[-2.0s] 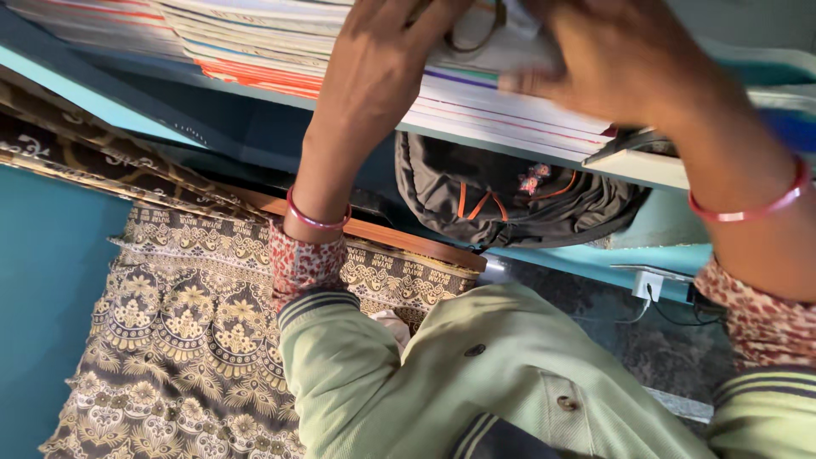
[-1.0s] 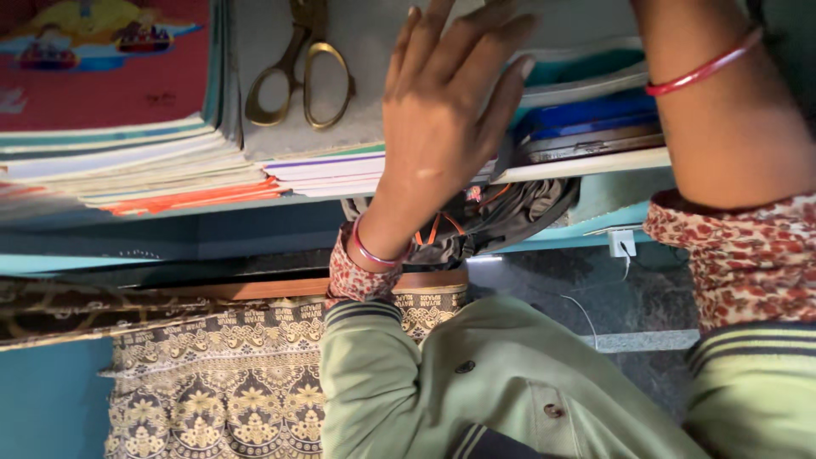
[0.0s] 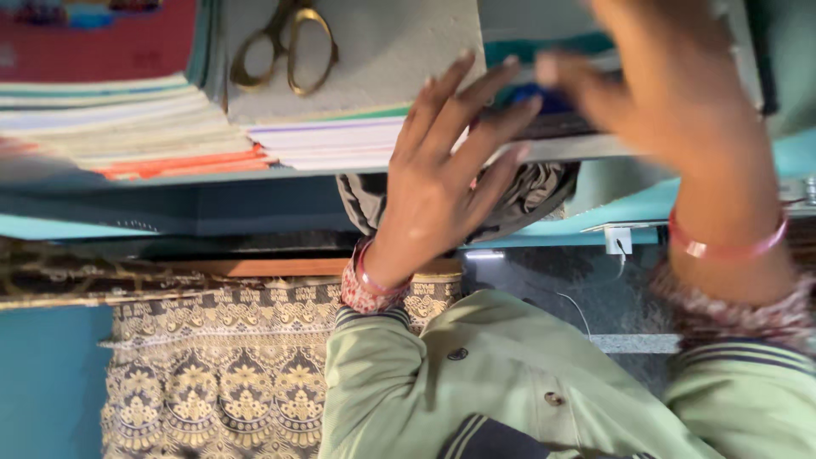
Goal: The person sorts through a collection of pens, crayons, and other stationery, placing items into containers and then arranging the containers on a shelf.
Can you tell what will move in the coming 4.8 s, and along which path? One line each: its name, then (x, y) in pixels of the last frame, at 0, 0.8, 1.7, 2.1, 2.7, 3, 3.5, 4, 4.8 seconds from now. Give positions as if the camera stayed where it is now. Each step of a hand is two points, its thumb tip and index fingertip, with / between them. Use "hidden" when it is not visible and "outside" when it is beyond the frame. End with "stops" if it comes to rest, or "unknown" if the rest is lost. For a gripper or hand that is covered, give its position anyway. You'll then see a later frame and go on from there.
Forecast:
left hand: (516, 148)/(527, 104) outside outside outside outside outside outside outside outside

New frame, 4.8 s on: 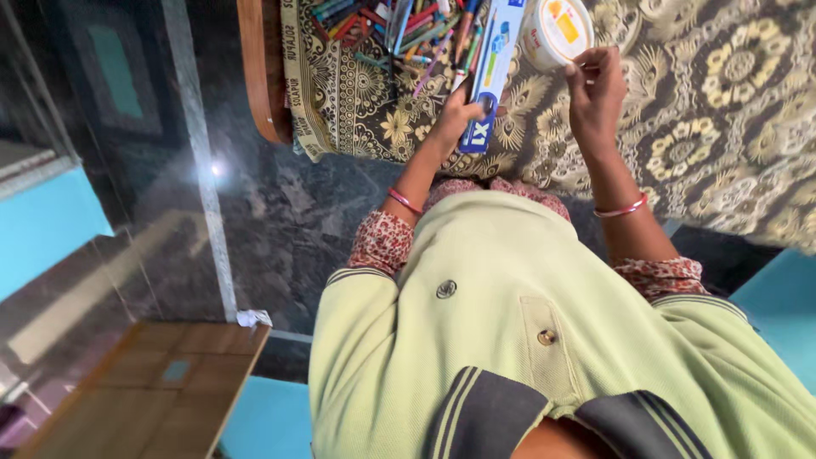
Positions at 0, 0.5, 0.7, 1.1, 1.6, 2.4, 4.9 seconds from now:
blue DOMS X1 pencil box: (495, 61) (642, 154) (708, 222) outside outside outside outside
white lidded Amul tub: (557, 29) (694, 188) (739, 254) (788, 378) outside outside hidden
left hand: (478, 113)/(487, 81) (609, 178)/(629, 142) (664, 221)/(698, 185) (777, 329)/outside outside outside outside
right hand: (568, 64)/(582, 63) (698, 224)/(712, 228) (738, 285)/(745, 291) (769, 401)/(763, 403) outside outside unknown

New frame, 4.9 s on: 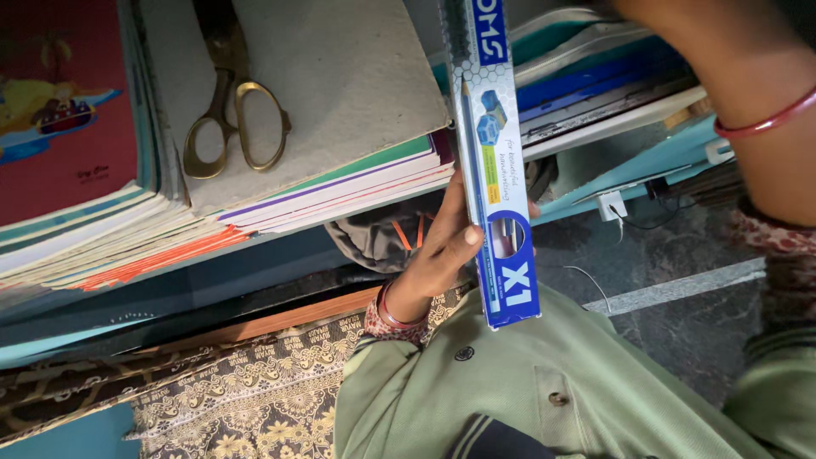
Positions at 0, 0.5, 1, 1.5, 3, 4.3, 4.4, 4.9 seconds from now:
blue DOMS X1 pencil box: (490, 140) (501, 141) (493, 154) (503, 143) (708, 39) hidden hidden hidden
left hand: (480, 231)/(490, 150) (490, 230)/(494, 146) (485, 244)/(485, 157) (517, 233)/(511, 155) (696, 132)/(668, 39) outside outside outside

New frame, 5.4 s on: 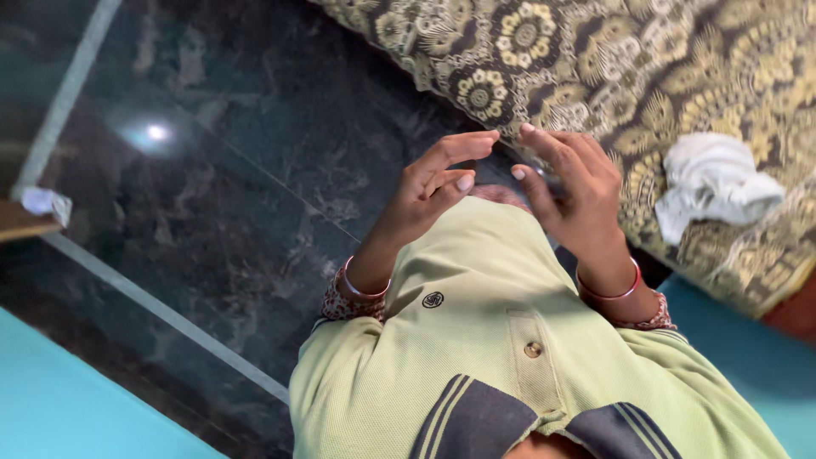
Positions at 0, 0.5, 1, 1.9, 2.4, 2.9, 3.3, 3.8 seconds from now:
left hand: (470, 176)/(487, 140) outside outside outside outside outside outside outside
right hand: (517, 166)/(526, 130) outside outside outside outside outside outside outside

